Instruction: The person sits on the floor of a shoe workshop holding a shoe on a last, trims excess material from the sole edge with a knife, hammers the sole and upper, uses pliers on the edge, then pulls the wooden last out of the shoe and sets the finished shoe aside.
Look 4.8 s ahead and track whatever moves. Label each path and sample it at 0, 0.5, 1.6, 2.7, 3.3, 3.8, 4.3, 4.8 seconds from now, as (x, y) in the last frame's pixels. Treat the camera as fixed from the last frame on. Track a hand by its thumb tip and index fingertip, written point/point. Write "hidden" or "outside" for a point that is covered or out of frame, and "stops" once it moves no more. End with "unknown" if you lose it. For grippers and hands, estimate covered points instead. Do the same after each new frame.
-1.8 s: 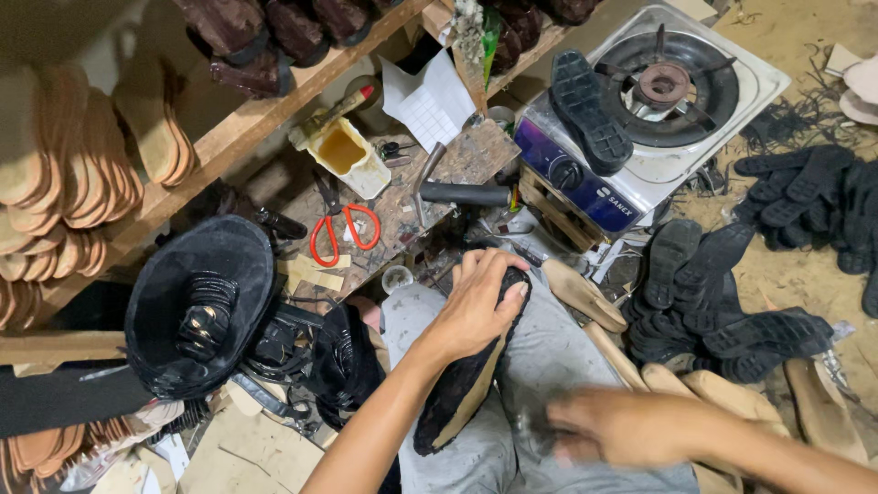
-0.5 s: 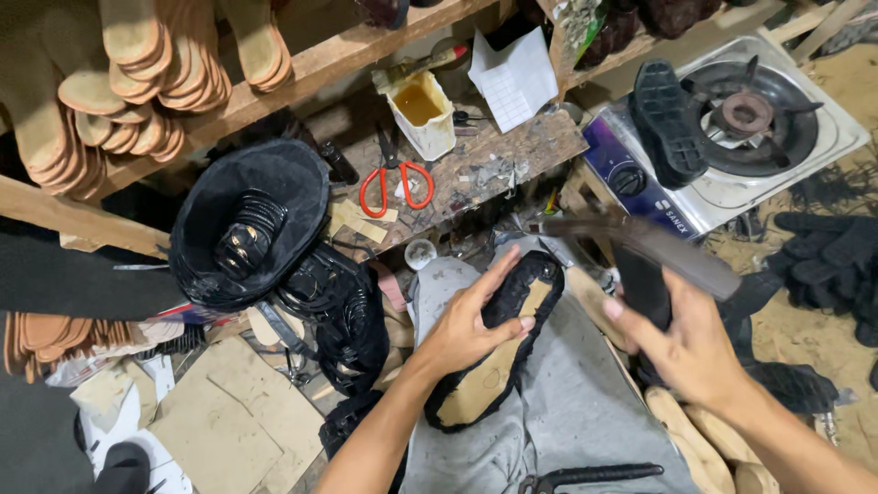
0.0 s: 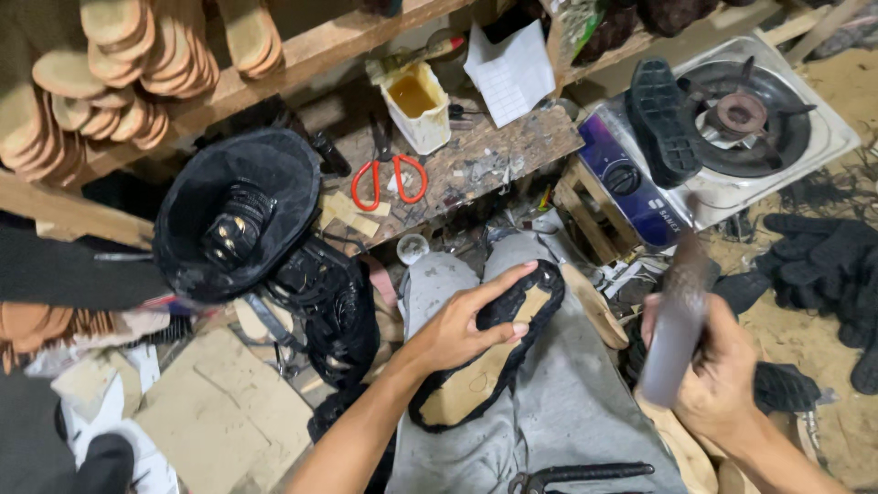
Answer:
black lace shoe on a wooden last: (488, 349) (489, 348) (492, 343) (525, 341) (547, 332) (546, 336) (545, 336) (539, 338)
cobbler's hammer with black handle: (679, 322) (620, 261) (655, 266) outside stops
left hand: (520, 333)/(529, 264) (526, 330)/(537, 264) (526, 328)/(524, 259) (558, 344)/(565, 289) (570, 329)/(576, 283) (571, 331)/(575, 284) (577, 331)/(577, 285) (567, 339)/(578, 283)
right hand: (658, 321)/(662, 297) (591, 289)/(594, 281) (631, 302)/(643, 258) (612, 386)/(600, 387) (591, 328)/(587, 333) (587, 330)/(579, 340) (593, 331)/(585, 335) (582, 341)/(580, 338)

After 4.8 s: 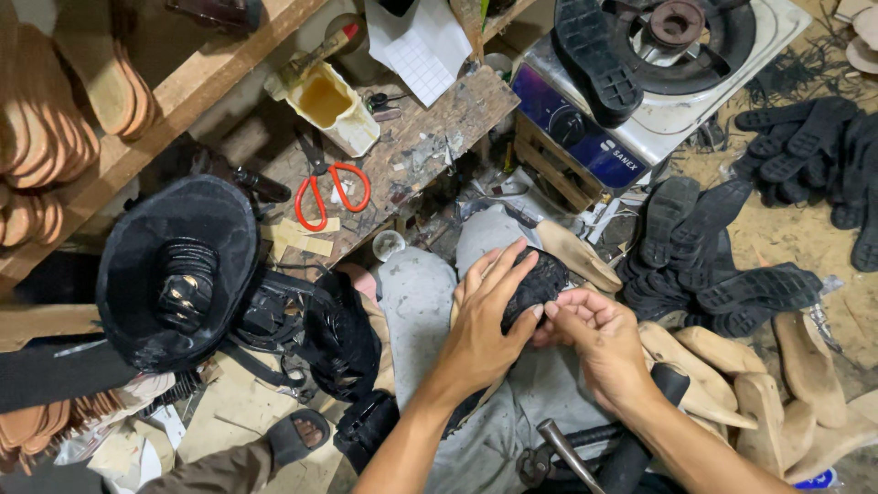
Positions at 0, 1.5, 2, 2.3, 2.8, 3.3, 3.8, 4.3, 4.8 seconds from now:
black lace shoe on a wooden last: (510, 318) (526, 302) (522, 304) (522, 306) (516, 314) (467, 329) stops
cobbler's hammer with black handle: (617, 464) (617, 464) (617, 464) (617, 464) (619, 455) (647, 384) (626, 280) (664, 306) (638, 188)
left hand: (535, 316)/(533, 255) (543, 306)/(544, 249) (545, 303)/(540, 249) (551, 291)/(545, 248) (543, 325)/(526, 254) (508, 329)/(500, 246) (500, 321)/(500, 242) (495, 319)/(498, 243) (501, 317)/(487, 244)
right hand: (556, 309)/(554, 305) (564, 299)/(561, 303) (565, 298)/(562, 300) (562, 295)/(560, 302) (643, 437)/(608, 405) (689, 394)/(665, 346) (589, 305)/(590, 280) (574, 298)/(584, 281) (617, 259)/(632, 220)

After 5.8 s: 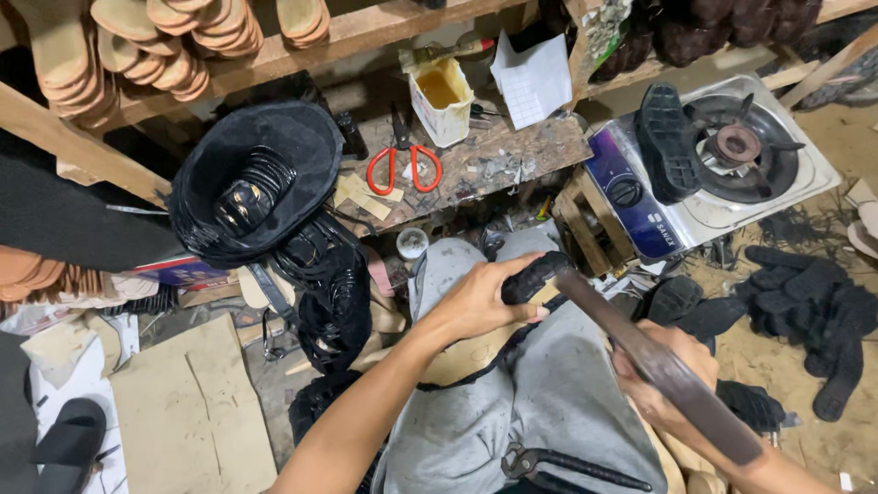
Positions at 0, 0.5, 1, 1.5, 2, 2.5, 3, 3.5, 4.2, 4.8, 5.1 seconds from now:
black lace shoe on a wooden last: (494, 327) (489, 323) (497, 324) (494, 325) (495, 326) (494, 323) (496, 327) (497, 327) (495, 326) (495, 324) (495, 282)
cobbler's hammer with black handle: (661, 368) (610, 317) (703, 344) (588, 348) (627, 378) (620, 332) (652, 343) (636, 359) (609, 334) (658, 339) (699, 303)
left hand: (539, 316)/(541, 256) (538, 311)/(543, 259) (540, 315)/(547, 262) (541, 315)/(541, 253) (536, 316)/(539, 259) (538, 318)/(543, 261) (543, 319)/(542, 256) (541, 320)/(543, 258) (542, 320)/(540, 253) (538, 325)/(550, 252) (531, 299)/(566, 234)
right hand: (608, 349)/(617, 334) (599, 336)/(610, 329) (609, 334)/(624, 319) (582, 358)/(595, 336) (587, 365)/(605, 339) (602, 350)/(616, 333) (609, 347)/(617, 333) (598, 344)/(618, 327) (596, 343)/(611, 330) (629, 358)/(640, 336) (649, 323)/(650, 319)

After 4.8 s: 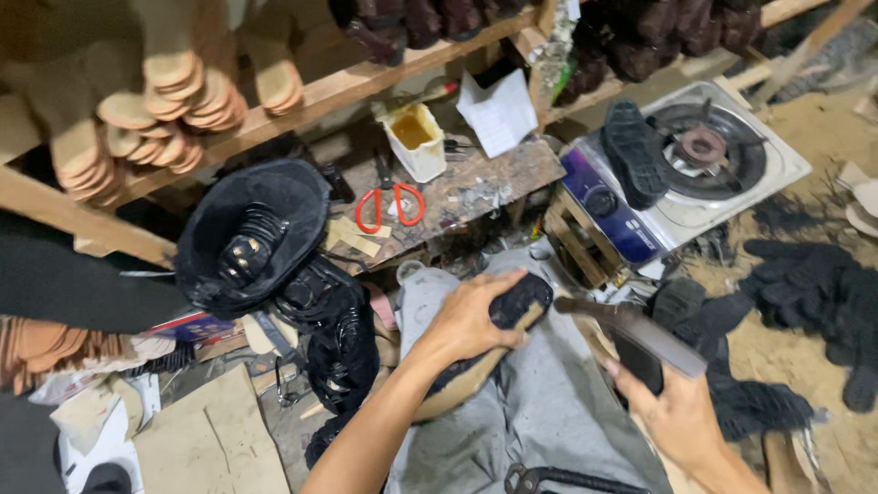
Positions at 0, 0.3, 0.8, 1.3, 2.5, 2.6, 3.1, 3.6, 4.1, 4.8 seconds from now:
black lace shoe on a wooden last: (483, 346) (478, 305) (474, 305) (470, 302) (490, 332) (490, 336) (501, 307) (509, 335) (522, 377) (523, 387)
cobbler's hammer with black handle: (637, 343) (663, 306) (588, 328) (598, 314) (635, 427) stops
left hand: (523, 342)/(527, 270) (515, 317)/(538, 252) (510, 319)/(533, 253) (511, 319)/(530, 251) (501, 355)/(448, 257) (502, 360)/(444, 260) (503, 342)/(469, 241) (518, 315)/(456, 231) (476, 293)/(484, 257) (495, 312)/(503, 279)
right hand: (614, 365)/(623, 342) (623, 328)/(627, 324) (570, 342)/(586, 331) (579, 333)/(588, 317) (526, 416)/(556, 266) (506, 429)/(527, 267) (502, 363)/(528, 242) (513, 375)/(514, 298) (525, 387)/(520, 350) (521, 404)/(528, 354)

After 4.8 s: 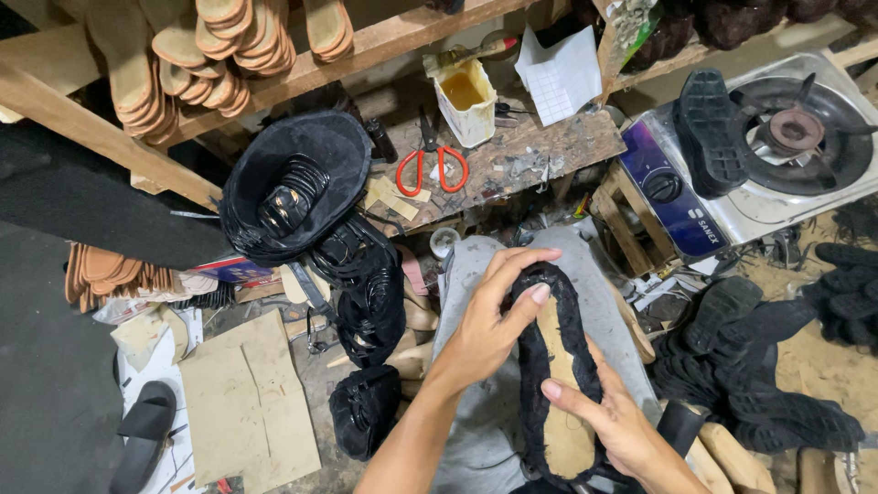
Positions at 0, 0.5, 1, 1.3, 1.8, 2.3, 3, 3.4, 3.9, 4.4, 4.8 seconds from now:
black lace shoe on a wooden last: (558, 370) (562, 377) (562, 378) (561, 377) (566, 374) (531, 304) (549, 309) (553, 310) (493, 304) (479, 272) (476, 269)
left hand: (541, 290)/(552, 256) (506, 283)/(532, 242) (523, 293)/(528, 245) (519, 288)/(525, 245) (548, 313)/(525, 243) (544, 347)/(494, 236) (569, 350)/(531, 255) (560, 349)/(510, 266) (460, 284)/(511, 261) (450, 251)/(487, 232) (448, 254)/(487, 235)
right hand: (553, 386)/(564, 337) (562, 382)/(550, 354) (572, 379)/(526, 368) (594, 372)/(522, 373) (602, 402)/(539, 379) (570, 384)/(566, 261) (541, 360)/(575, 273) (547, 362)/(581, 275) (516, 436)/(538, 355) (589, 357)/(582, 333) (583, 358)/(573, 336)

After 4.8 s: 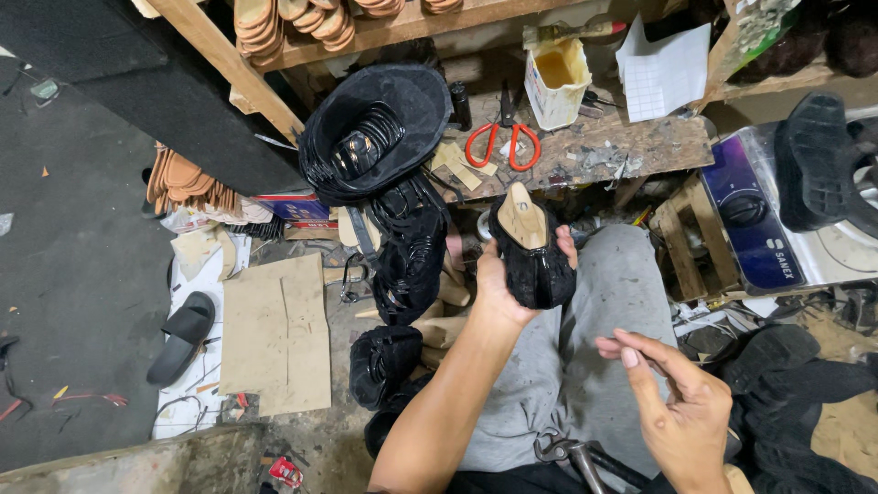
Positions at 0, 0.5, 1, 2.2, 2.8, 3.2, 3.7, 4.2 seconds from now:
black lace shoe on a wooden last: (531, 250) (534, 250) (543, 250) (548, 241) (557, 281) (561, 293) (607, 284) (603, 271)
left hand: (506, 229)/(551, 217) (510, 229)/(551, 219) (490, 235)/(523, 213) (540, 246)/(520, 206) (470, 188)/(574, 169) (503, 190)/(598, 192) (596, 247)/(586, 246) (602, 229)/(588, 238)
right hand: (626, 354)/(620, 331) (622, 353)/(614, 334) (592, 355)/(648, 282) (582, 335)/(649, 257) (566, 384)/(604, 333) (550, 388)/(600, 338) (681, 272)/(643, 281) (670, 258)/(622, 277)

